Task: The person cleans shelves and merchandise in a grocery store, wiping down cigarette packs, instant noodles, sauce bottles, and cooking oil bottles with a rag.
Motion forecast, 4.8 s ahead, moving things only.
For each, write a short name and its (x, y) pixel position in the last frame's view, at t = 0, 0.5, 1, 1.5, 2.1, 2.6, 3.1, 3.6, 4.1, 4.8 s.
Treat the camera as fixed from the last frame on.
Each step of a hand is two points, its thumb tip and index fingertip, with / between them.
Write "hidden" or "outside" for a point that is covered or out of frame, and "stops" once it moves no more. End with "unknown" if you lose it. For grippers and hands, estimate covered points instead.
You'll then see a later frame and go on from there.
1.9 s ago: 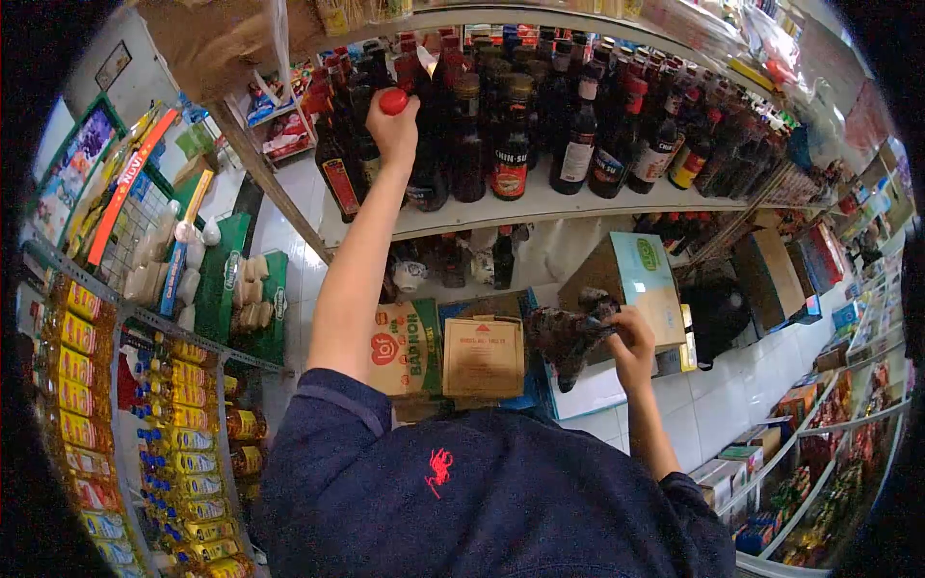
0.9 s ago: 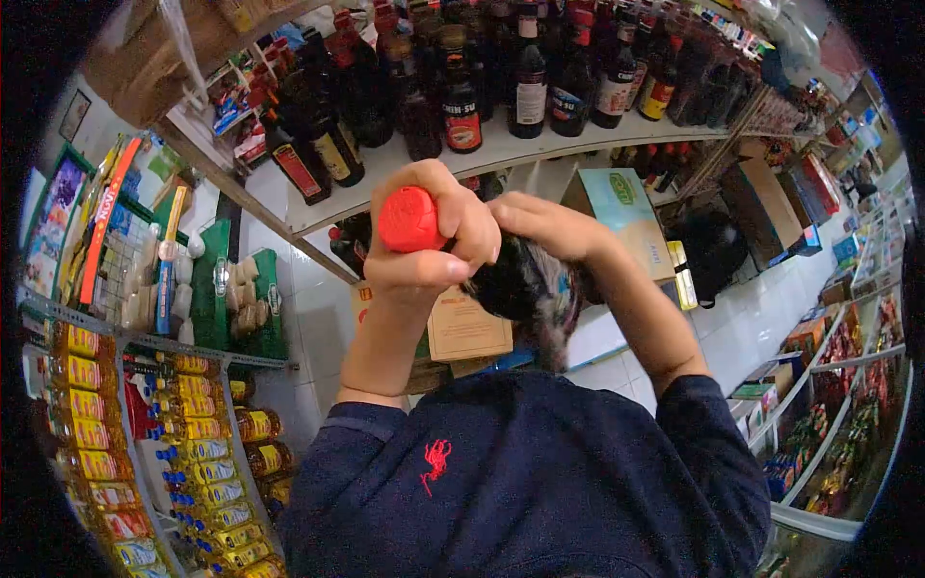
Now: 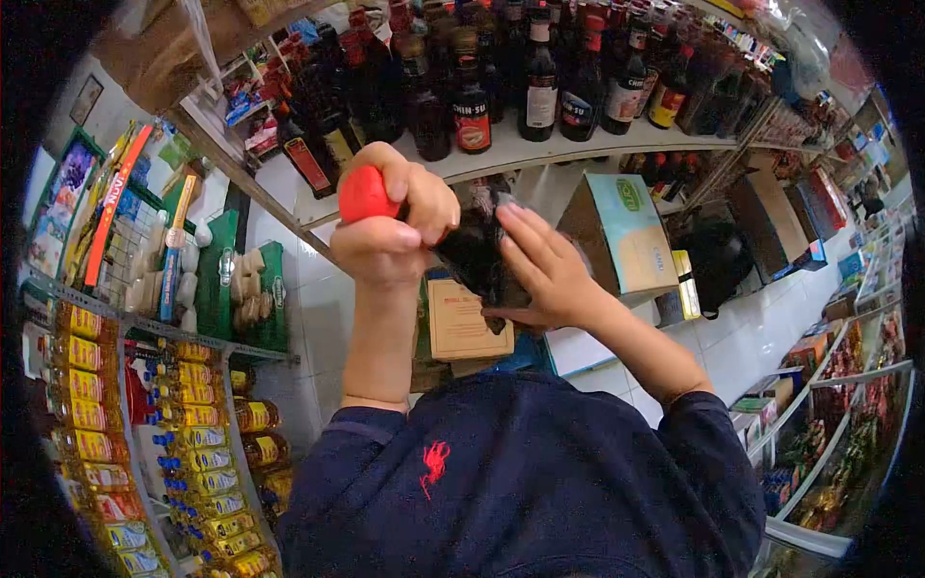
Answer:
dark Chin-su sauce bottle with red cap and blue label: (454, 240) (502, 310) (476, 289) (463, 264) (484, 280) (528, 333) (504, 321) (551, 292) (551, 315) (463, 297)
dark patterned rag: (500, 253) (564, 335) (604, 339) (526, 280) (520, 280) (585, 346) (538, 365) (567, 297) (593, 316) (517, 307)
left hand: (400, 231)/(387, 185) (430, 290)/(449, 239) (323, 244)/(323, 203) (384, 253)/(374, 208) (477, 269)/(461, 228) (541, 333)/(558, 286) (519, 282)/(515, 247) (567, 246)/(547, 201) (477, 312)/(487, 254) (456, 282)/(451, 249)
right hand: (495, 308)/(496, 233) (528, 291)/(472, 303) (551, 277)/(518, 293) (493, 315)/(536, 234) (480, 317)/(525, 249) (555, 326)/(510, 301) (496, 357)/(484, 282) (518, 320)/(577, 230) (555, 304)/(503, 296) (514, 267)/(512, 270)

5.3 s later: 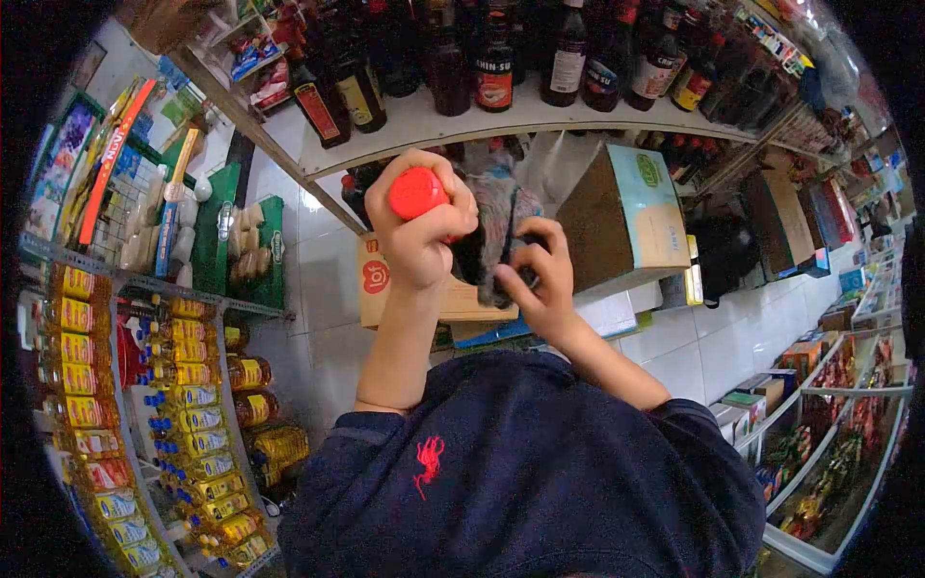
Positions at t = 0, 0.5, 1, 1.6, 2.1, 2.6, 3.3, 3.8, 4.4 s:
dark Chin-su sauce bottle with red cap and blue label: (465, 243) (499, 322) (505, 292) (497, 229) (495, 242) (488, 255) (489, 264) (483, 259) (479, 253)
dark patterned rag: (500, 224) (539, 296) (542, 264) (548, 244) (534, 280) (532, 299) (483, 294) (474, 260) (470, 252)
left hand: (467, 216)/(451, 185) (465, 354)/(458, 303) (465, 269)/(480, 211) (449, 204)/(425, 166) (404, 219)/(399, 165) (482, 236)/(479, 211) (519, 257)/(502, 242) (478, 270)/(465, 239) (499, 272)/(481, 243)
right hand: (498, 278)/(510, 246) (523, 327)/(472, 271) (518, 305)/(487, 234) (532, 248)/(551, 216) (539, 236)/(519, 221) (539, 264)/(530, 259) (479, 272)/(482, 240) (474, 260)/(480, 230) (471, 258)/(471, 233)

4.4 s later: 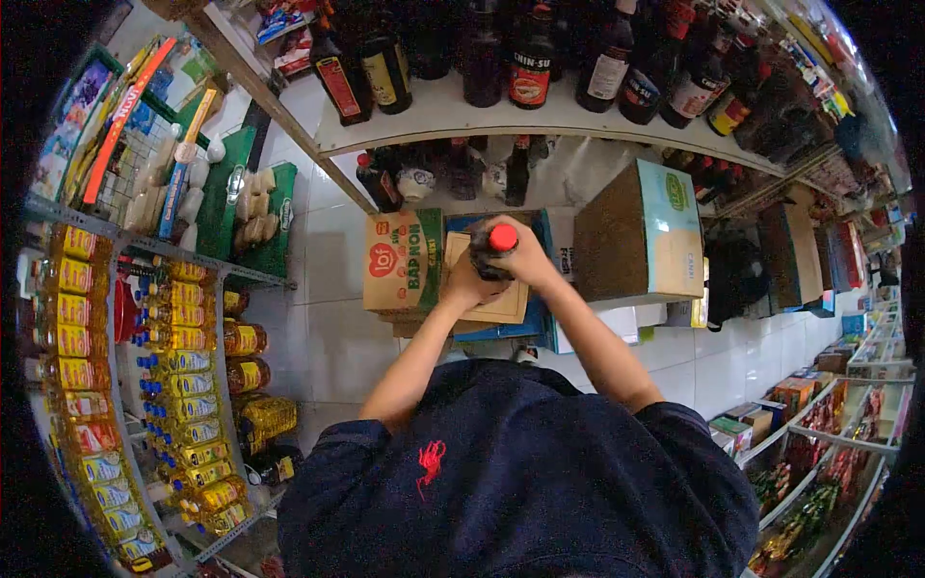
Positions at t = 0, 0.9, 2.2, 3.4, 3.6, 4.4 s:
dark Chin-su sauce bottle with red cap and blue label: (493, 257) (495, 259) (456, 279) (462, 259) (441, 252) (406, 100)
dark patterned rag: (484, 256) (514, 253) (483, 289) (494, 314) (500, 295) (567, 307)
left hand: (512, 280)/(497, 246) (513, 288)/(488, 240) (441, 240)/(417, 240) (441, 222)/(419, 201) (402, 212)/(388, 224) (391, 47)/(373, 45)
right hand: (485, 263)/(488, 236) (511, 215)/(496, 213) (482, 260)/(482, 255) (515, 255)/(479, 258) (520, 242)/(486, 242) (560, 326)/(565, 297)

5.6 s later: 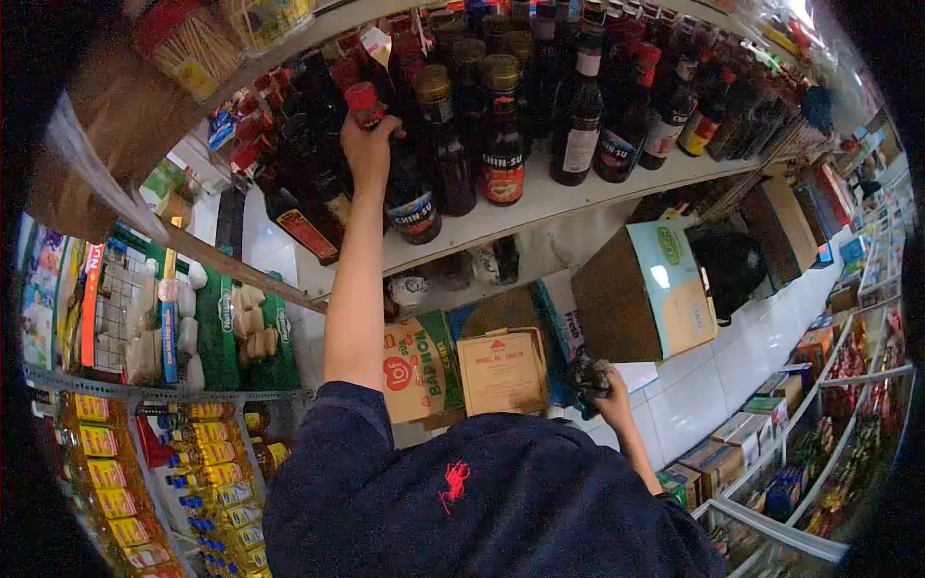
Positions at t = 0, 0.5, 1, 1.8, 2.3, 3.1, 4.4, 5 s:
dark patterned rag: (588, 379) (577, 343) (428, 381) (397, 466) (391, 459) (533, 390) (694, 421) (720, 434)
Chin-su sauce bottle with gold cap and red label: (448, 153) (448, 153) (448, 153) (447, 156) (459, 166) (591, 373) (691, 457) (696, 454)
left hand: (396, 115)/(381, 109) (494, 298)/(476, 249) (442, 400)/(402, 378) (409, 472)/(390, 462) (405, 463)/(385, 456) (540, 388)/(529, 376) (698, 413)/(699, 406) (726, 427)/(727, 426)
right hand: (591, 394)/(596, 371) (566, 366)/(572, 338) (490, 315)/(480, 284) (414, 107)/(443, 72) (427, 127)/(441, 109) (619, 380)/(626, 344) (718, 500)/(741, 488) (717, 500)/(741, 488)

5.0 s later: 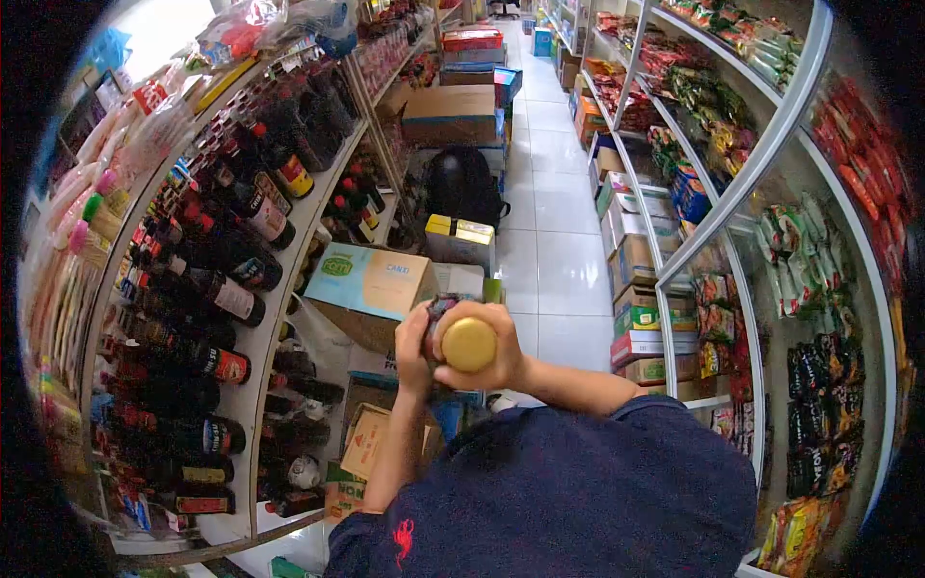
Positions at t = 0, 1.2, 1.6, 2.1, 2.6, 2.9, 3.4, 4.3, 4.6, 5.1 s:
dark patterned rag: (437, 318) (411, 382) (486, 346) (448, 347) (400, 391) (394, 383) (386, 405) (353, 417) (365, 385) (303, 432)
Chin-su sauce bottle with gold cap and red label: (460, 344) (473, 321) (491, 295) (465, 324) (430, 312) (394, 343) (361, 394) (360, 342) (357, 345) (361, 400)
left hand: (422, 313)/(441, 304) (410, 332)/(430, 327) (458, 272)/(462, 262) (423, 298)/(431, 292) (374, 336)/(394, 323) (378, 328)/(388, 319) (362, 360)/(375, 357) (310, 365)/(328, 370) (317, 355)/(337, 347) (275, 420)/(289, 420)
right hand: (434, 370)/(442, 336) (535, 234)/(515, 218) (476, 297)/(482, 266) (509, 349)/(494, 295) (489, 224)/(471, 209) (412, 311)/(393, 282) (389, 406)/(359, 364) (360, 266)/(335, 246) (345, 363)/(323, 320) (330, 428)/(309, 402)

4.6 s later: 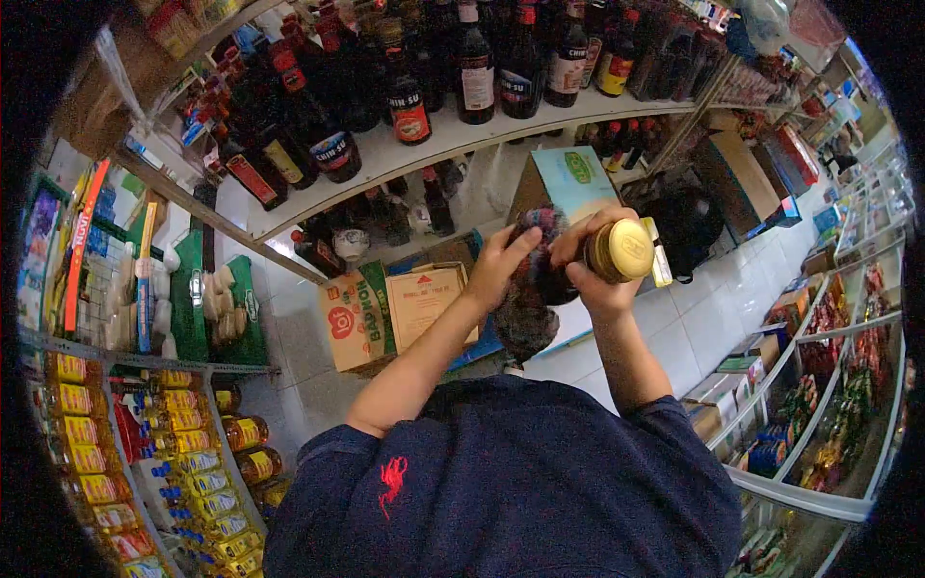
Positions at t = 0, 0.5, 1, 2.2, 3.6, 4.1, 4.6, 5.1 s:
dark patterned rag: (529, 289) (443, 259) (388, 325) (332, 410) (336, 281) (473, 272) (502, 289) (474, 309)
Chin-su sauce bottle with gold cap and red label: (575, 264) (510, 288) (480, 264) (441, 89) stops
left hand: (533, 224)/(543, 234) (441, 224)/(441, 233) (379, 284)/(375, 285) (293, 390)/(307, 401) (322, 277)/(320, 267) (255, 120)/(223, 116) (261, 92)/(230, 98) (252, 126)/(243, 123)
right hand: (562, 270)/(593, 221) (465, 283)/(476, 243) (428, 241)/(441, 202) (413, 39)/(436, 18) (357, 308)/(327, 262) (475, 294)/(467, 252) (503, 310)/(508, 269) (480, 322)/(475, 277)

